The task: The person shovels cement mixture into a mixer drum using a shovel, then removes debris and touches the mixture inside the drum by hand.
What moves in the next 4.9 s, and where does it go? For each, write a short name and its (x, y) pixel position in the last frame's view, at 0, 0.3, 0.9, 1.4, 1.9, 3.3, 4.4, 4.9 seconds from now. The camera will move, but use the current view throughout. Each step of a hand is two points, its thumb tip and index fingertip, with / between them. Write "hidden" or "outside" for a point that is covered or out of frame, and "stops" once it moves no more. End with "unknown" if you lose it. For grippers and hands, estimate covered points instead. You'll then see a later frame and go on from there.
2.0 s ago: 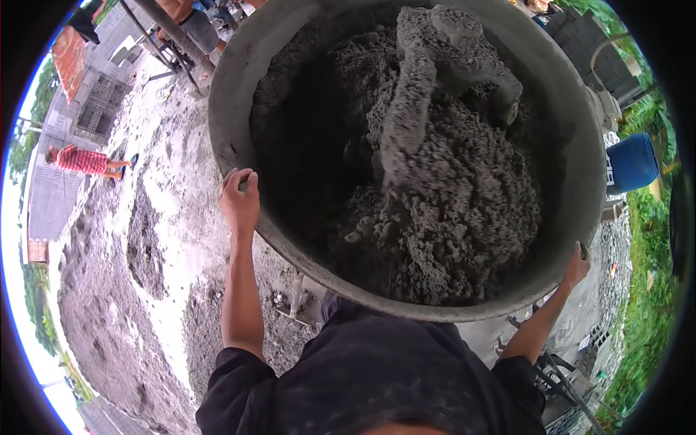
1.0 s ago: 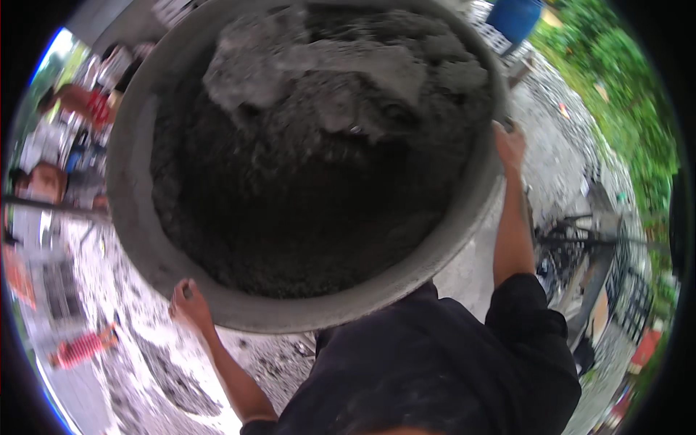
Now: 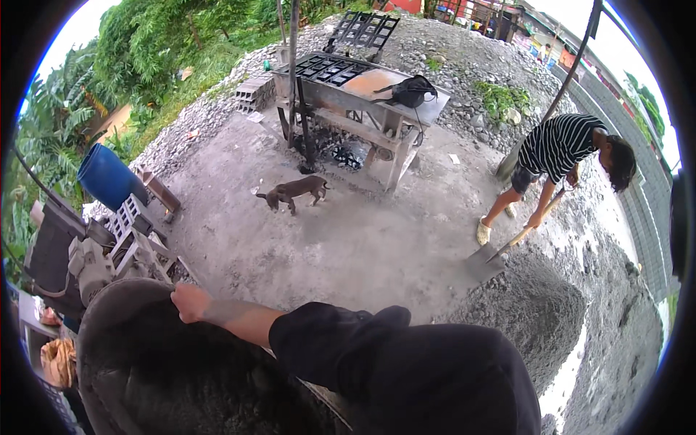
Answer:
cement-coated stone: hidden hidden (269, 377) (286, 380) (87, 203) hidden hidden hidden
right hand: (184, 308)/(182, 302) (195, 312)/(193, 307) (239, 356)/(232, 355) (294, 370)/(285, 375) (137, 218)/(133, 206) (242, 425)/(233, 416) (191, 365)/(182, 356) (262, 387)/(253, 388)

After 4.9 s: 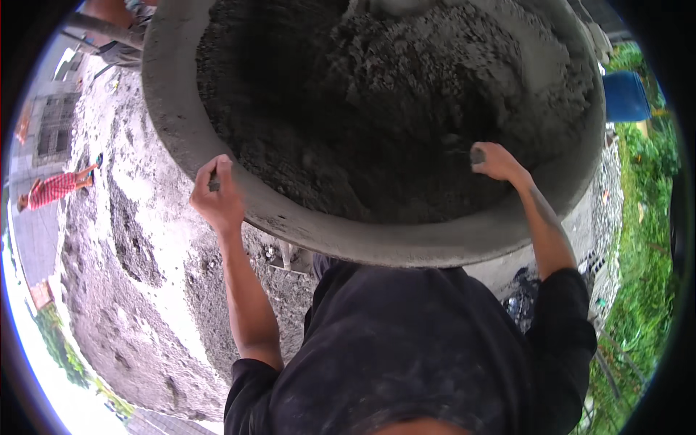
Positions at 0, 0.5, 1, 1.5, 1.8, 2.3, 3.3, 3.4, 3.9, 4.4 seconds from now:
left hand: (222, 157)/(222, 156) (219, 158)/(220, 156) (216, 158)/(218, 156) (221, 156)/(223, 154) (223, 153)/(223, 152) (223, 157)/(226, 156) (240, 146)/(237, 144) (246, 150)/(243, 149) (214, 159)/(202, 153) (211, 165)/(203, 159)
right hand: (477, 164)/(475, 149) (399, 221)/(386, 210) (408, 215)/(398, 208) (406, 130)/(408, 144) (329, 153)/(323, 141) (329, 173)/(332, 167) (584, 180)/(590, 177) (577, 159)/(584, 155) (444, 103)/(445, 75) (457, 78)/(466, 63)

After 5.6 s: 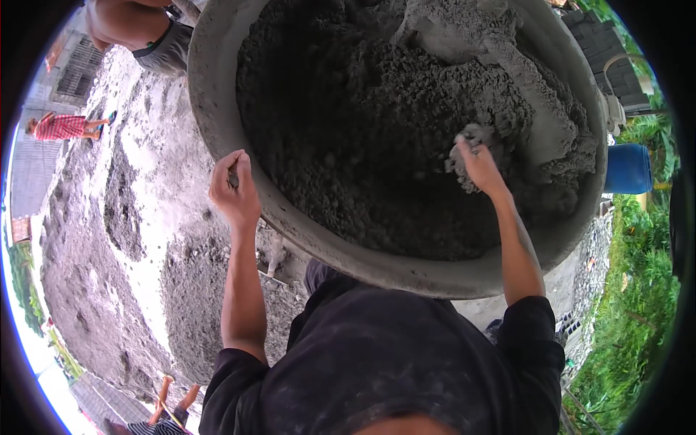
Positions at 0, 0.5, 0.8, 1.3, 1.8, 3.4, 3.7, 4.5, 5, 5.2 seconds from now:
cement-coated stone: hidden hidden hidden hidden hidden (391, 208) (653, 240) hidden hidden hidden
left hand: (240, 155)/(241, 152) (238, 158)/(237, 156) (238, 160)/(238, 157) (241, 157)/(241, 152) (247, 151)/(248, 149) (231, 160)/(232, 155) (215, 150)/(218, 146) (242, 158)/(243, 155) stops
right hand: (456, 141)/(457, 145) (362, 169)/(355, 156) (353, 165)/(351, 160) (359, 147)/(357, 145) (357, 145)/(357, 145) (400, 199)/(388, 184) (618, 238)/(625, 247) (569, 173)/(574, 165) (491, 147)/(496, 132) (408, 166)/(407, 150)

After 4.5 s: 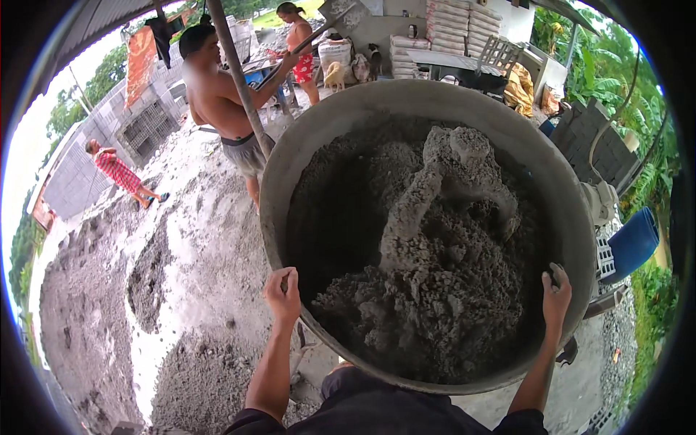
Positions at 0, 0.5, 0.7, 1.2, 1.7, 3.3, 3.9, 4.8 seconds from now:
cement-coated stone: hidden hidden hidden hidden hidden (405, 284) (406, 301) (384, 336)
right hand: (549, 271)/(554, 263) (467, 265)/(470, 254) (413, 292)/(414, 281) (350, 282)/(345, 274) (348, 280)/(346, 274) (396, 280)/(394, 278) (403, 288)/(392, 294) (378, 336)/(379, 331)

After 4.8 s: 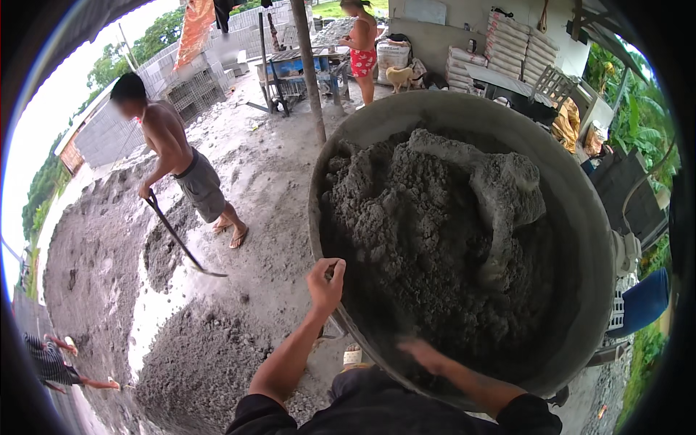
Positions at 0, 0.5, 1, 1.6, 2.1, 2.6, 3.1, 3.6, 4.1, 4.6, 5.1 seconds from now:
cement-coated stone: (406, 344) (427, 344) hidden hidden hidden hidden hidden hidden hidden hidden hidden
small dark cement lump: hidden hidden hidden hidden hidden hidden hidden hidden hidden (407, 324) (516, 346)
left hand: (340, 261)/(338, 260) (321, 249)/(321, 250) (315, 240)/(315, 241) (321, 242)/(318, 241) (328, 260)/(327, 261) (330, 237)/(319, 221) (329, 214)/(313, 191) (328, 213)/(318, 203) (328, 225)/(322, 217) (327, 219)/(319, 206) (340, 351)/(337, 340)
right hand: (400, 342)/(401, 337) (426, 353)/(425, 329) (604, 394)/(619, 388) (562, 345)/(577, 345) (573, 367)/(577, 368) (569, 365)/(576, 367) (557, 326)/(561, 324) (427, 319)/(431, 310) (387, 308)/(385, 298) (407, 330)/(407, 321) (510, 351)/(511, 341)

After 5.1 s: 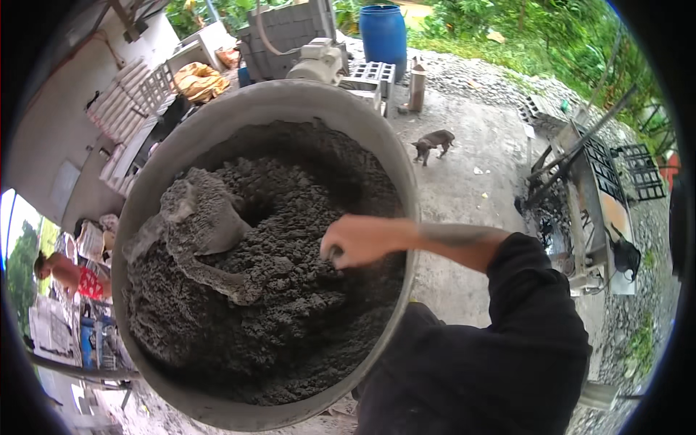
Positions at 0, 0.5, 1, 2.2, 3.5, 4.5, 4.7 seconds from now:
left hand: (348, 390)/(338, 390) (369, 376)/(362, 374) (367, 382)/(362, 380) (231, 413)/(235, 414) (223, 408)/(207, 412) (224, 400)/(215, 402) (227, 402)/(213, 409)
right hand: (337, 265)/(328, 259) (470, 82)/(477, 73) (398, 195)/(399, 180) (358, 240)/(345, 226) (335, 354)/(324, 355) (319, 336)/(315, 334) (307, 326)/(302, 325)

